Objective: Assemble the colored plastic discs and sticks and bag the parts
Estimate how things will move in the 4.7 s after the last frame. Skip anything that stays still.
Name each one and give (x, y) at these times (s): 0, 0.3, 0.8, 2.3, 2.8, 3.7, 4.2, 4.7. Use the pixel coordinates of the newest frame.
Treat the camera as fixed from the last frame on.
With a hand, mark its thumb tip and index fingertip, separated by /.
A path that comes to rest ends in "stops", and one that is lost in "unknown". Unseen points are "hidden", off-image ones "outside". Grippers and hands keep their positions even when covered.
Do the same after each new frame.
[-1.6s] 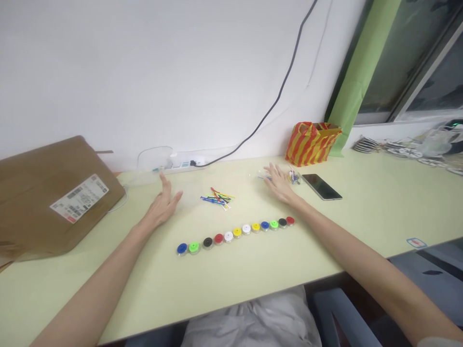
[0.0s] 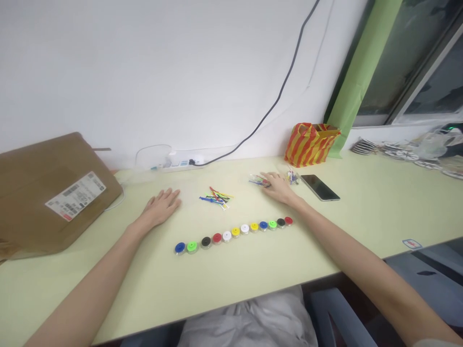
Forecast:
clear plastic bag: (257, 180) (256, 181) (258, 181) (261, 181) (273, 172) (203, 186) (203, 185) (188, 197)
left hand: (179, 200)/(178, 191) (179, 199)/(177, 191) (179, 200)/(178, 191) (179, 199)/(178, 191) (179, 200)/(177, 191) (204, 192)/(212, 191) (209, 197)/(210, 186) (186, 193)/(177, 179)
right hand: (265, 188)/(261, 175) (267, 190)/(261, 180) (268, 182)/(265, 180) (278, 179)/(281, 168) (288, 158)/(291, 153) (233, 185)/(229, 194) (223, 191)/(223, 186) (255, 180)/(252, 170)

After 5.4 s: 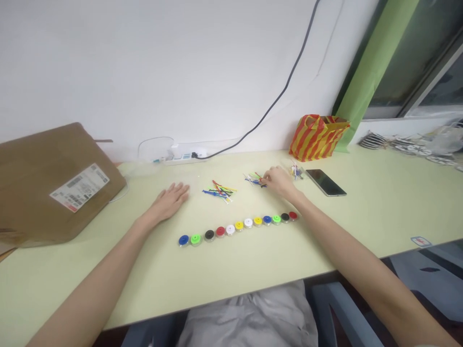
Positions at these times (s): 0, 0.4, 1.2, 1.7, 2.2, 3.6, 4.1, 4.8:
red plastic disc: hidden hidden (223, 203) (207, 193) (217, 201) (198, 207) (190, 226) (192, 224)
red plastic stick: hidden hidden (227, 205) (237, 182) (230, 199) hidden (230, 200) (230, 200)
left hand: (187, 194)/(188, 187) (187, 196)/(189, 188) (226, 204)/(226, 204) (208, 195)/(206, 195) (221, 206)/(214, 203) (178, 190)/(188, 186) (178, 190)/(187, 191) (192, 195)/(199, 199)
right hand: (263, 180)/(264, 183) (262, 179)/(263, 182) (223, 203)/(226, 203) (237, 184)/(233, 184) (224, 200)/(220, 201) (211, 201)/(203, 210) (194, 224)/(195, 227) (259, 185)/(255, 185)

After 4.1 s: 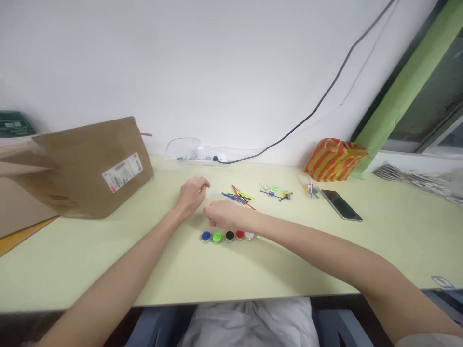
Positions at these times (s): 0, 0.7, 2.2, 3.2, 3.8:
blue plastic disc: hidden hidden (241, 201) (231, 217) (224, 221)
blue plastic stick: (268, 193) (271, 194) (256, 187) hidden hidden
left hand: (202, 187)/(210, 189) (215, 194)/(220, 198) (244, 205)/(242, 201) (220, 185)/(220, 194) (222, 215)/(229, 213)
right hand: (215, 221)/(215, 223) (276, 195)/(271, 194) (254, 181)/(254, 189) (235, 214)/(233, 217) (227, 220)/(223, 222)

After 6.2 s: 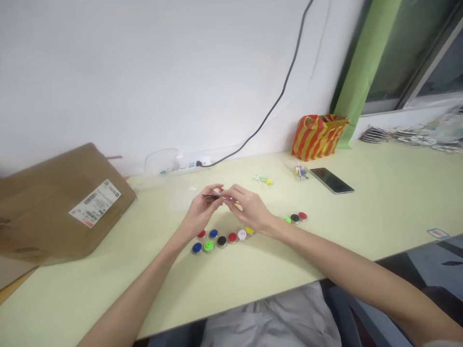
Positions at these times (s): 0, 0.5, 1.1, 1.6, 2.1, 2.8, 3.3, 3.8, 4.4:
black plastic disc: (216, 198) (225, 202) (222, 204) (224, 215) (223, 229) stops
black plastic stick: (213, 197) (225, 196) (242, 192) (233, 195) (239, 201) stops
left hand: (225, 200)/(225, 189) (229, 206)/(225, 205) (227, 208)/(227, 204) (228, 221)/(227, 217) (225, 235)/(227, 232) (202, 198)/(201, 201) (196, 197)/(195, 199) stops
right hand: (225, 203)/(219, 200) (231, 202)/(231, 206) (236, 191)/(242, 193) (236, 194)/(231, 195) (253, 175)/(245, 177) (333, 176)/(332, 169) (336, 177)/(335, 170) (332, 180)/(333, 171) (320, 177)/(338, 162)

